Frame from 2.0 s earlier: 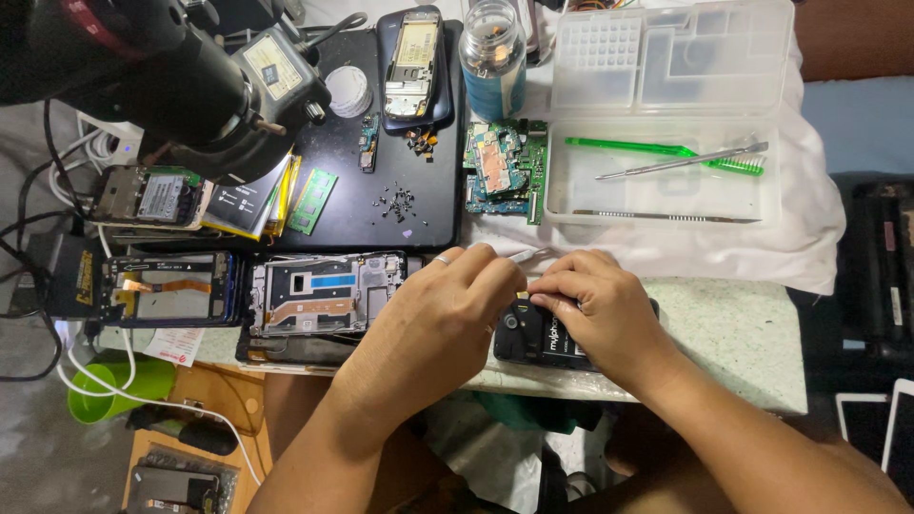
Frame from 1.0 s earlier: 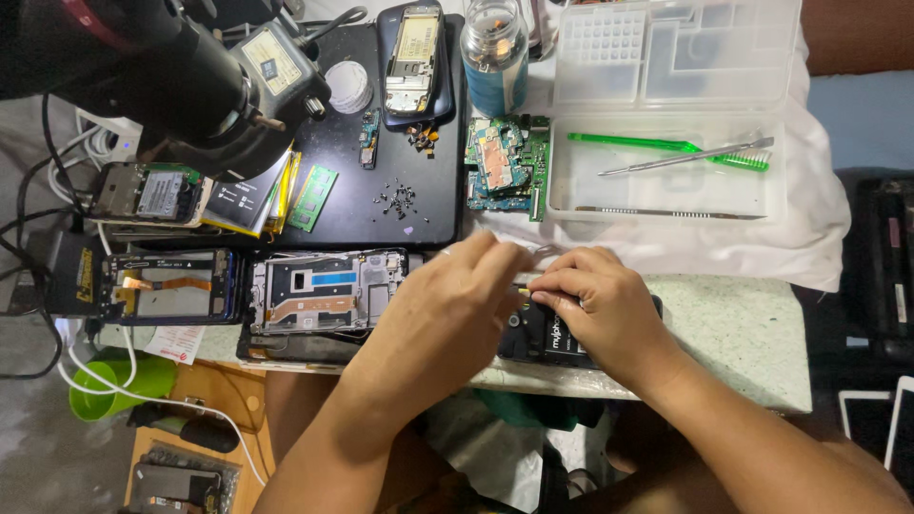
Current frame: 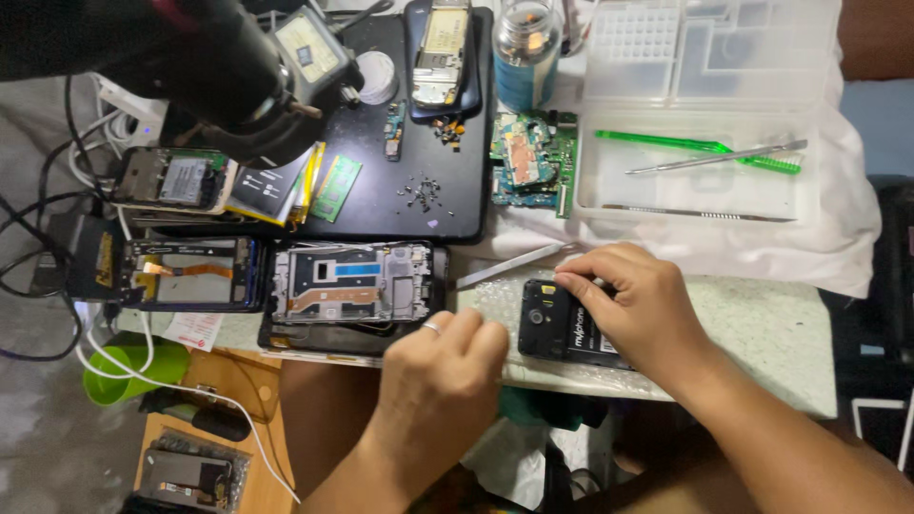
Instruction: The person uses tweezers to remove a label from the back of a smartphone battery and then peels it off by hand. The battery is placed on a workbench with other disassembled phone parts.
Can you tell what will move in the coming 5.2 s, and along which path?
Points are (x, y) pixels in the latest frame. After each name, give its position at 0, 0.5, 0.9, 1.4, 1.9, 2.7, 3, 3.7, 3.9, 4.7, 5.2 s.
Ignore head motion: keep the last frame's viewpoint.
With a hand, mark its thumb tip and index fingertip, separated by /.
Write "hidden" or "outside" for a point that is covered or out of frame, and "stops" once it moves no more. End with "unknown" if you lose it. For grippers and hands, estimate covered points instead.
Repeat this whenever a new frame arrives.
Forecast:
curved metal tweezers: (511, 264) (511, 264) (511, 264) (511, 264) (511, 264) (511, 264) (511, 264) (540, 259) (549, 258) (525, 289) (498, 352)
red-capped precision screwdriver: hidden hidden hidden hidden hidden hidden (477, 342) (683, 220) stops
left hand: (489, 353)/(487, 356) (481, 354)/(478, 358) (485, 355)/(485, 356) (483, 336)/(477, 344) (480, 342)/(482, 351) (480, 349)/(482, 353) (466, 353)/(478, 342) (564, 249)/(545, 256) (527, 280)/(535, 261) (540, 294)/(528, 276) (486, 374)/(485, 349)
right hand: (562, 282)/(567, 270) (434, 199)/(437, 191) (645, 187)/(666, 220) (685, 324)/(684, 293) (621, 305)/(627, 293) (615, 314)/(615, 296) (640, 306)/(682, 340) (654, 287)/(652, 275) (657, 282)/(684, 296) (611, 383)/(629, 288) (614, 388)/(627, 292)

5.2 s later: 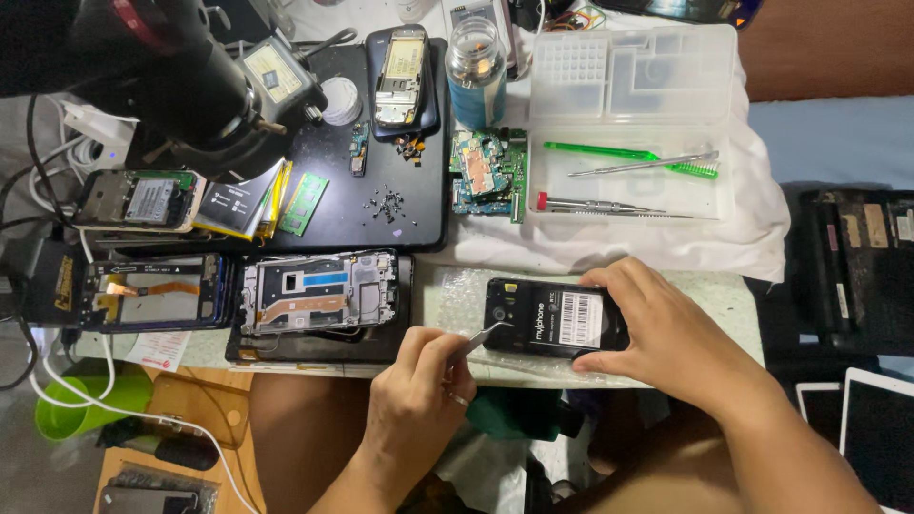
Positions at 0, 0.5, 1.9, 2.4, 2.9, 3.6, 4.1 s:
curved metal tweezers: (471, 343) (483, 346) (512, 301) (512, 303) (514, 302) (508, 305) (508, 307)
left hand: (461, 364)/(458, 339) (468, 360)/(470, 346) (499, 324)/(521, 294) (490, 327)/(527, 297) (493, 326)/(530, 297) (523, 325)/(534, 292) (530, 319)/(530, 298)

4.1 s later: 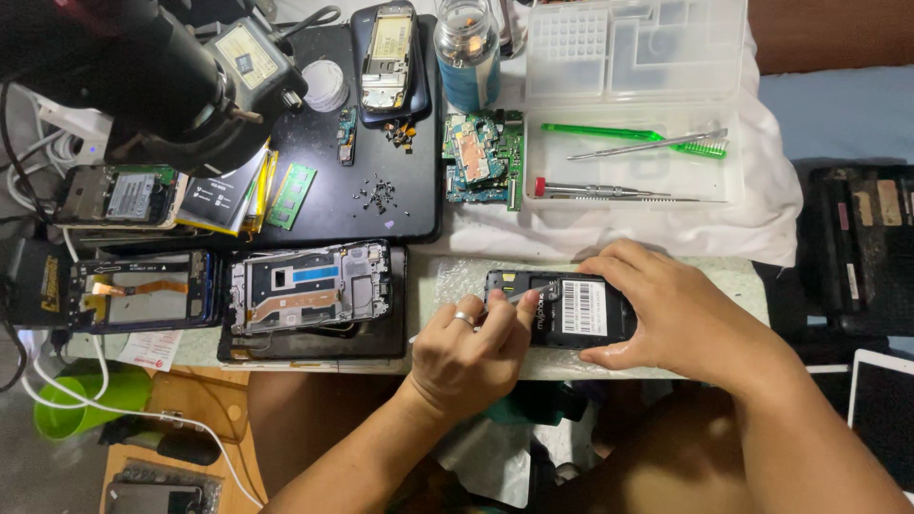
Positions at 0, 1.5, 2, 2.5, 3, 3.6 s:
black smartphone: (561, 310) (572, 241) (562, 262) (583, 250) (591, 266) (570, 325)
curved metal tweezers: (500, 303) (577, 371) (547, 357) (520, 344) (494, 332) (654, 172)
bubble wrap sheet: (537, 358) (537, 358) (518, 315) (510, 307) (521, 301) (521, 301)
left hand: (524, 314)/(524, 292) (546, 327)/(544, 313) (590, 349)/(587, 315) (527, 349)/(528, 325) (511, 319)/(508, 294) (606, 191)/(624, 170)
right hand: (587, 359)/(579, 266) (602, 282)/(598, 264) (597, 251)/(585, 240) (634, 231)/(613, 221) (631, 239)/(610, 230) (569, 285)/(566, 271)

